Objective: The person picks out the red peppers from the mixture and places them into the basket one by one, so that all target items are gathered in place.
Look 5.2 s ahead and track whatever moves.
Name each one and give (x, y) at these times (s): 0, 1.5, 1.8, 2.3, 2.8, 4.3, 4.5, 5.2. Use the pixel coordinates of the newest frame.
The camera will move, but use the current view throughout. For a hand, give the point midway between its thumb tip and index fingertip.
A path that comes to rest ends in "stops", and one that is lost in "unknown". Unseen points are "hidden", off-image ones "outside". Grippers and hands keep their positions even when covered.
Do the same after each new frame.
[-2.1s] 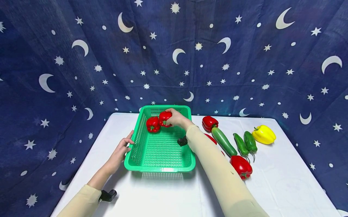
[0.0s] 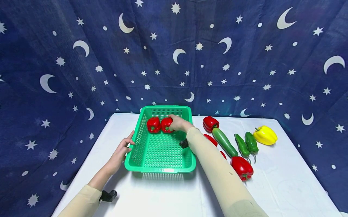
right hand: (170, 122) (196, 114) (205, 115) (213, 120) (217, 123) (214, 121) stops

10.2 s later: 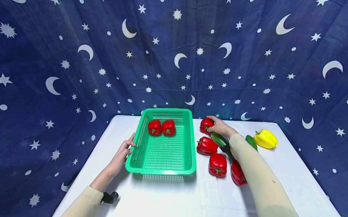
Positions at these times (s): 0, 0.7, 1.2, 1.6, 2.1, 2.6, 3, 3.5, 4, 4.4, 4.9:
red bell pepper: (207, 125) (208, 118) (206, 116) (203, 116) (197, 117) (190, 117) (183, 118) (172, 119) (164, 122) (159, 127) (156, 131)
right hand: (209, 123) (210, 116) (208, 115) (205, 114) (199, 116) (191, 115) (183, 116) (172, 118) (164, 121) (158, 125) (155, 131)

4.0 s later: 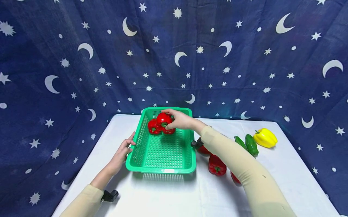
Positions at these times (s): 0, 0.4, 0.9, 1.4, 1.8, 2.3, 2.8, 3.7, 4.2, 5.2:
red bell pepper: (164, 121) (159, 126) (156, 130) (155, 135) (155, 138) (153, 141) stops
right hand: (164, 120) (159, 124) (155, 129) (154, 134) (154, 138) (154, 139) (155, 140) (156, 141) stops

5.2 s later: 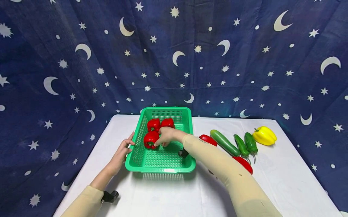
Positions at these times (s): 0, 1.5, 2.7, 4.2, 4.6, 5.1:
right hand: (157, 140) (176, 125) (202, 129) (211, 145) (213, 147) (216, 150)

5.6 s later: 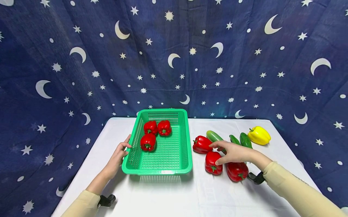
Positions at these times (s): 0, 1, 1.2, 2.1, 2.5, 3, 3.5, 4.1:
right hand: (215, 156) (216, 160) (215, 161) (212, 164) stops

